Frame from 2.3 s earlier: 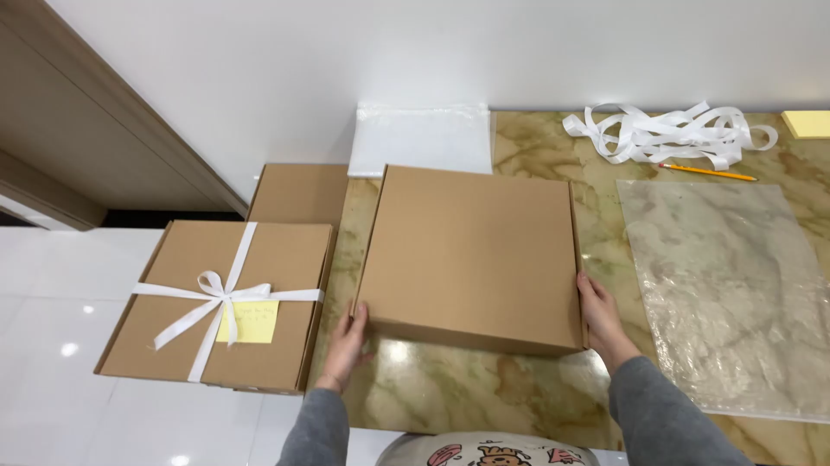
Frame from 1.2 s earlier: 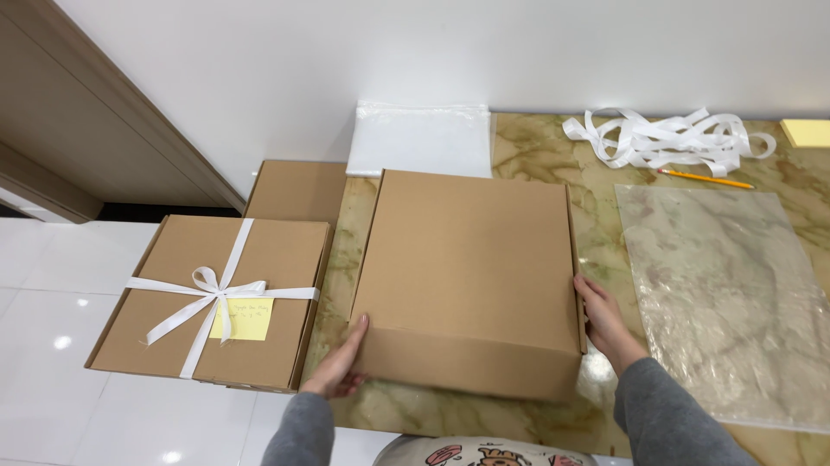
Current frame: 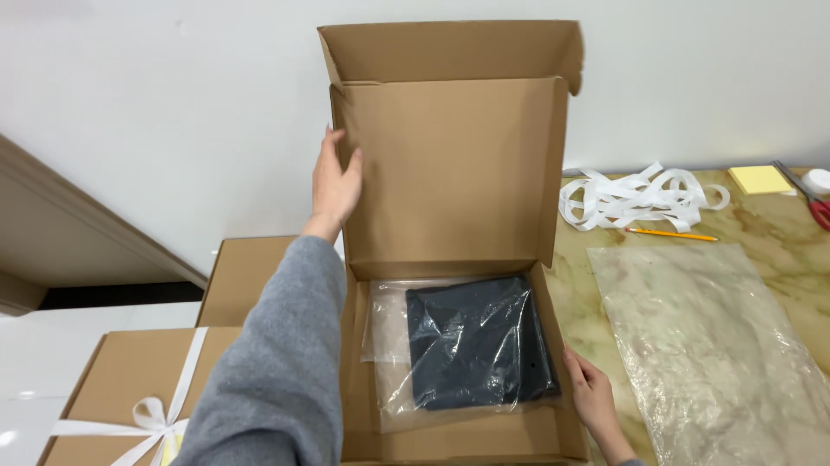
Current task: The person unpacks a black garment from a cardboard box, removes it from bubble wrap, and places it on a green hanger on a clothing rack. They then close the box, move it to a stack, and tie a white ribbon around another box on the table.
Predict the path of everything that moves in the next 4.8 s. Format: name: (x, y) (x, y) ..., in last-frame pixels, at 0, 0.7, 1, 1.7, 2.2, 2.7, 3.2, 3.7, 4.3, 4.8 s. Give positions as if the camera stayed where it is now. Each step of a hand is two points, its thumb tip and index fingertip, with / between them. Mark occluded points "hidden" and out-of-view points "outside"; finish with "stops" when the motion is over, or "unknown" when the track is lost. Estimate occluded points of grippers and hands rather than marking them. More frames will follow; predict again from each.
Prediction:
brown cardboard box with hinged lid: (451, 291) (449, 289) (445, 284) (431, 285) stops
clear plastic zip bag: (454, 349) (464, 348) (458, 346) (454, 340) (594, 461) (699, 384) (752, 403) (696, 321) (682, 318) (723, 322)
black printed T-shirt: (477, 343) (480, 342) (476, 341) (476, 337) (534, 412) (727, 363) (752, 386) (701, 307) (685, 311) (723, 311)
left hand: (356, 153)/(343, 133) (405, 332)/(371, 326) (410, 319)/(395, 321) (413, 302)/(411, 303) outside (545, 353)/(555, 341) (653, 358)/(652, 355) (612, 313)/(601, 317) (595, 312)/(591, 318) (640, 316)/(629, 307)
right hand: (566, 355)/(562, 346) (569, 355)/(568, 346) (566, 353)/(563, 343) (551, 377)/(540, 362) (533, 400)/(508, 373) (755, 366)/(674, 346) outside (798, 320)/(790, 315) (787, 317)/(775, 309) outside/(828, 312)

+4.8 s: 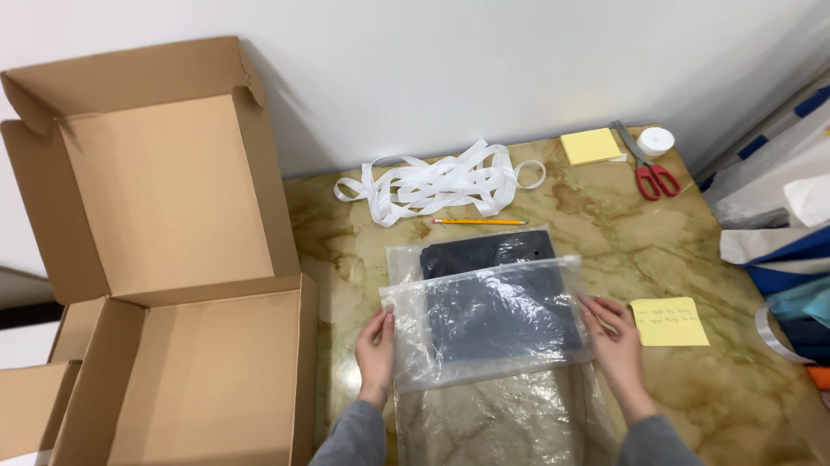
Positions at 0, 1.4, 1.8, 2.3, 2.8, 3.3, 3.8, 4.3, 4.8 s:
clear plastic zip bag: (484, 313) (495, 368) (492, 368) (492, 368) (483, 367) (489, 376) (496, 372) (495, 370) (492, 362)
left hand: (390, 317)/(391, 305) outside/(553, 462) outside/(549, 465) outside outside outside outside outside outside
right hand: (582, 311)/(583, 294) outside outside outside outside outside outside outside/(624, 465) outside/(622, 465)

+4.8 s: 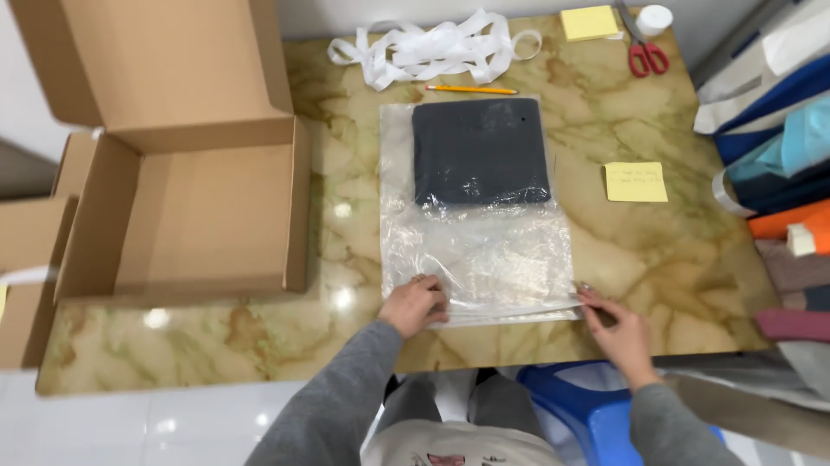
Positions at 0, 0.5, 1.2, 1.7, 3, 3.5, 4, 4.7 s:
clear plastic zip bag: (475, 210) (474, 206) (474, 236) (479, 230) (468, 224) stops
black printed T-shirt: (480, 153) (480, 153) (475, 164) (476, 153) (541, 349) (463, 235) (471, 235) (471, 235)
left hand: (446, 319)/(440, 310) (443, 292)/(437, 289) (429, 156)/(433, 138) (448, 141)/(451, 114) (486, 247)/(498, 259) (420, 237)/(403, 221) (445, 166)/(429, 137) (408, 136)/(392, 117)
right hand: (579, 308)/(580, 299) (450, 275)/(464, 262) (492, 199)/(501, 221) (476, 184)/(473, 204) (590, 359)/(594, 343) (513, 242)/(524, 238) (484, 137)/(481, 112) (526, 125)/(525, 102)

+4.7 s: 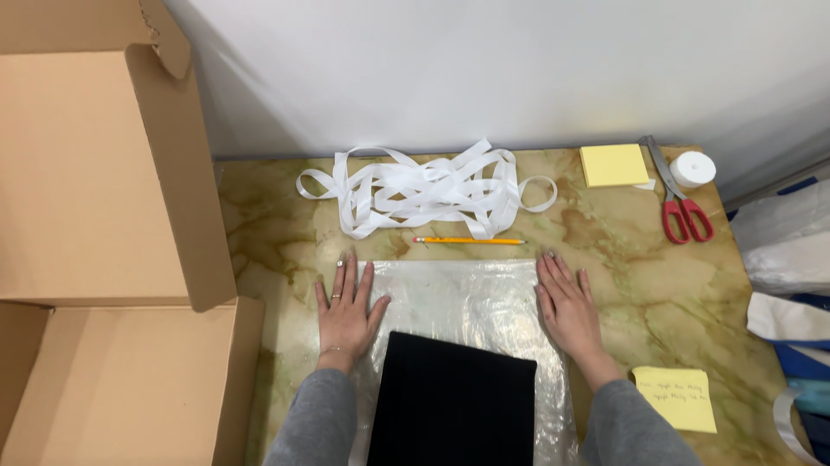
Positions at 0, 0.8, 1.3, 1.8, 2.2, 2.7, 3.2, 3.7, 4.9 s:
clear plastic zip bag: (456, 362) (456, 362) (456, 362) (483, 391) (480, 401) (475, 420) (466, 423) (472, 431) (468, 459)
black printed T-shirt: (454, 408) (454, 408) (454, 408) (454, 408) (454, 408) (454, 408) (454, 408) (454, 408) outside
left hand: (389, 297)/(372, 264) outside outside outside outside outside outside outside outside
right hand: (537, 288)/(538, 259) outside outside outside outside outside outside outside outside

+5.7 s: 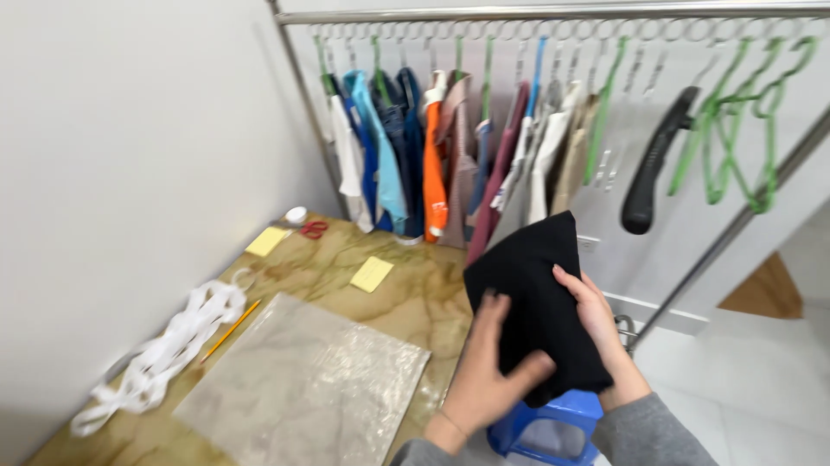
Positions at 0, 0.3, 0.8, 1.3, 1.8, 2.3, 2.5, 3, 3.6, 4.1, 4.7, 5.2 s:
black printed T-shirt: (538, 311) (590, 297) (624, 306) (588, 288) (644, 277) (623, 292) (619, 297) (606, 289) (596, 277) (538, 236) (536, 214) (551, 242)
green plastic hanger: (604, 116) (604, 116) (604, 116) (604, 116) (604, 116) (604, 116) (604, 116) (604, 116) (604, 116) (604, 116) (608, 116) (650, 204)
left hand: (545, 360)/(505, 298) (611, 316)/(578, 269) (571, 223)/(560, 252) (554, 203)/(534, 234) (558, 258)/(553, 273) (647, 269)/(651, 285) (629, 216)/(637, 231) (627, 221)/(597, 213) (565, 218)/(570, 226) (513, 183)/(527, 176) (526, 174)/(544, 163) (541, 201)/(554, 185)
right hand: (557, 269)/(549, 263) (612, 246)/(587, 255) (636, 264)/(628, 231) (630, 280)/(617, 255) (637, 202)/(628, 205) (610, 237)/(592, 226) (651, 224)/(639, 218) (621, 223)/(614, 235) (605, 219)/(600, 220) (601, 219)/(594, 211) (607, 124)/(614, 127) (650, 214)/(653, 219)

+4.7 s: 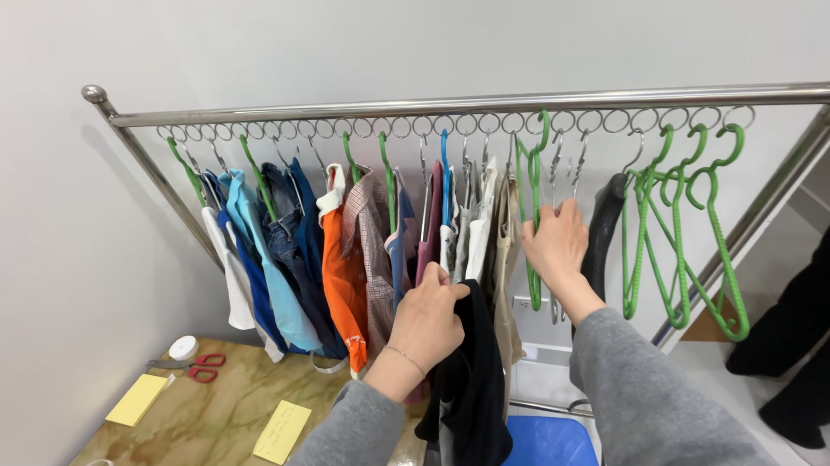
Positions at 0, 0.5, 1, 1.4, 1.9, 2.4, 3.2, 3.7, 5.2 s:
black printed T-shirt: (467, 375) (493, 400) (497, 437) outside outside outside outside outside (548, 453)
green plastic hanger: (533, 214) (607, 345) outside outside outside outside outside outside (530, 280)
left hand: (445, 318)/(467, 295) (471, 343)/(485, 314) (462, 374)/(471, 345) (546, 460)/(556, 446) outside outside outside outside (594, 317)/(569, 285)
right hand: (533, 224)/(542, 225) (609, 358)/(612, 361) outside outside outside outside outside (655, 455)/(649, 443) (524, 370)/(526, 347)

